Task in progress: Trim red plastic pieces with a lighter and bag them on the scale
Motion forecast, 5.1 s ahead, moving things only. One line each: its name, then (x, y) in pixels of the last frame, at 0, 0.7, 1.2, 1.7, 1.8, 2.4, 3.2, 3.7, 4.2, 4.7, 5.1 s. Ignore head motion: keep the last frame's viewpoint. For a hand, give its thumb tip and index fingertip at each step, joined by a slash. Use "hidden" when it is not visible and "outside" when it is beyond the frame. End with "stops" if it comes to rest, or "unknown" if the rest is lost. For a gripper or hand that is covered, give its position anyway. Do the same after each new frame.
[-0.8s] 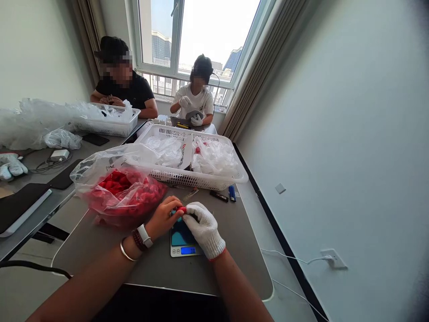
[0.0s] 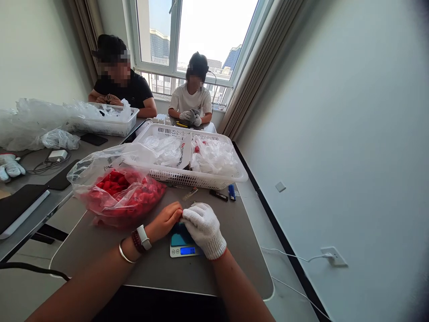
small red plastic piece: (180, 212) (179, 214) (172, 214) (186, 202) (188, 202) (185, 205) (183, 202) (185, 203) (184, 202) (179, 205) (184, 202)
left hand: (183, 209)/(180, 220) (186, 215)/(182, 215) (174, 200)/(169, 215) (186, 204)/(180, 204) (188, 205)/(182, 202) (187, 207)/(184, 207) (183, 202)/(182, 202) (184, 203)/(186, 201) (184, 202)/(184, 206) (179, 198)/(176, 211) (182, 202)/(184, 205)
right hand: (183, 219)/(181, 217) (184, 217)/(181, 218) (177, 213)/(175, 213) (188, 206)/(186, 209) (190, 204)/(188, 205) (190, 206)/(187, 205) (189, 209)/(187, 206) (189, 209)/(186, 211) (188, 209)/(186, 207) (184, 214)/(179, 212) (191, 203)/(184, 209)

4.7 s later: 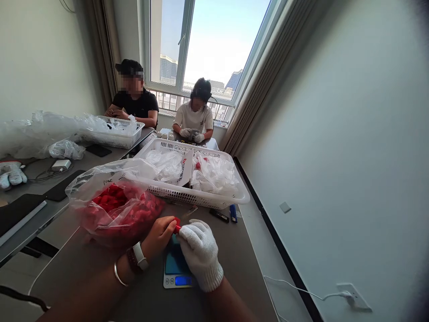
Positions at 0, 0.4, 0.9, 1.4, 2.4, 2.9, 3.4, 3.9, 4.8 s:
small red plastic piece: (177, 226) (182, 222) (184, 224) (181, 222) (183, 226) (180, 225) (178, 219) (176, 214) (172, 201)
green lighter: hidden hidden hidden hidden hidden hidden (178, 209) (183, 212) (192, 218)
left hand: (177, 219)/(173, 233) (180, 223)/(181, 225) (182, 225)/(187, 223) (179, 220)/(178, 231) (181, 226)/(186, 223) (177, 226)/(180, 229) (175, 219)/(184, 219) (172, 214)/(184, 210) (169, 200)/(175, 197)
right hand: (181, 236)/(176, 234) (190, 225)/(182, 230) (187, 226)/(183, 231) (184, 231)/(181, 230) (185, 225)/(182, 231) (184, 230)/(181, 229) (197, 207)/(193, 213) (154, 162)/(151, 155) unknown

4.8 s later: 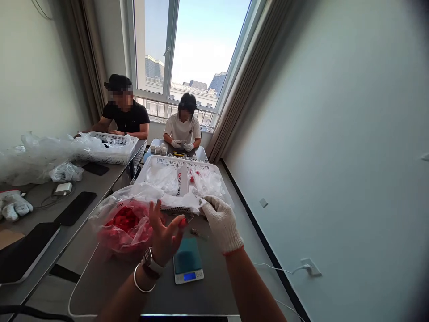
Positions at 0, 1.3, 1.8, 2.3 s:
left hand: (181, 223)/(184, 220) (198, 247)/(200, 237) (188, 254)/(202, 229) unknown

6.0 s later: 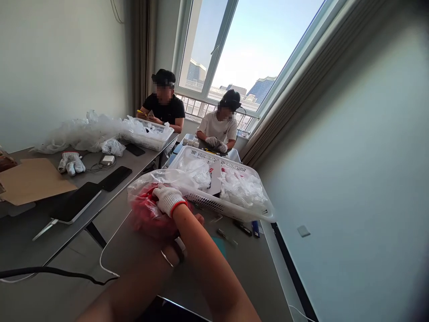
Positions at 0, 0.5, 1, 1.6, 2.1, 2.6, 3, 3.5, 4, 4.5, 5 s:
small red plastic piece: hidden hidden (208, 212) (206, 220) (206, 220) (213, 216) (212, 218) (213, 219) (214, 220) stops
green lighter: (227, 237) (227, 237) (227, 237) (227, 237) (225, 226) (233, 221) (237, 223) (241, 229) (242, 230) (236, 230) (235, 230)
right hand: (156, 202)/(153, 195) (156, 197)/(158, 194) (209, 217)/(207, 209) (231, 225)/(226, 220) (227, 230)/(227, 226) (234, 222)/(231, 213) (232, 222)/(227, 218) (246, 218)/(233, 229) (245, 218)/(236, 231) (239, 220)/(230, 231) (238, 219)/(229, 229)

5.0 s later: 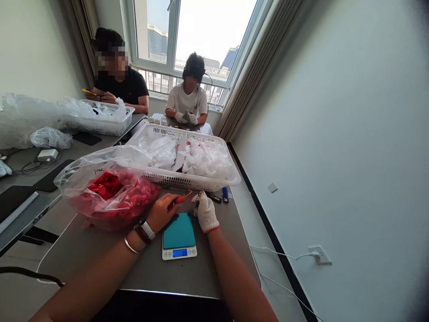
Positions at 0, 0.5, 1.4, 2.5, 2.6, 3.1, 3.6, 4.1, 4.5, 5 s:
right hand: (201, 191)/(194, 203) (200, 191)/(195, 203) (189, 198)/(191, 208) (196, 195)/(193, 206) (195, 196)/(193, 207) (195, 196)/(194, 206) (194, 196)/(193, 206) (194, 197)/(194, 206) (194, 197)/(194, 206) (196, 194)/(193, 205)

